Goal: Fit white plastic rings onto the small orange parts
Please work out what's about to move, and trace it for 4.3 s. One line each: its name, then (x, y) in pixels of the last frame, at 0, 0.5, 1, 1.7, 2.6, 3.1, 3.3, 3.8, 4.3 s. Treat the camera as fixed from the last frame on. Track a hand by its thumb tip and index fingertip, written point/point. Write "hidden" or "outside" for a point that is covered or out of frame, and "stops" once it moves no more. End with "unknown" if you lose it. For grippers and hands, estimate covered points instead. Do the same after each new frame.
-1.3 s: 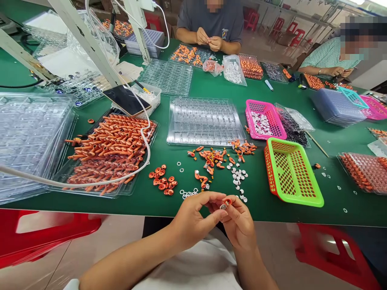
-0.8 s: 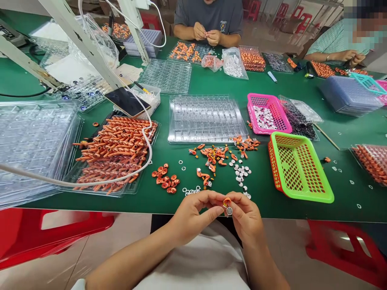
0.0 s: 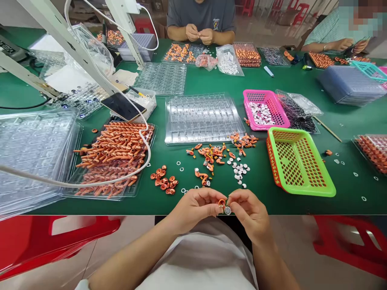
small orange part with white round piece: (224, 205) (233, 195) (236, 195) (230, 197) stops
left hand: (225, 208)/(226, 201) (231, 199)/(235, 195) (234, 196)/(238, 194) (235, 204)/(232, 197) (231, 200)/(234, 197) (232, 206)/(233, 198) (231, 205)/(233, 198) (231, 201)/(231, 194) (234, 200)/(233, 195)
right hand: (232, 203)/(230, 200) (237, 205)/(236, 194) (246, 207)/(243, 200) (238, 207)/(239, 200) (236, 198)/(232, 197) (237, 202)/(234, 201) (237, 201)/(234, 200) (235, 204)/(233, 204) (236, 202)/(235, 201)

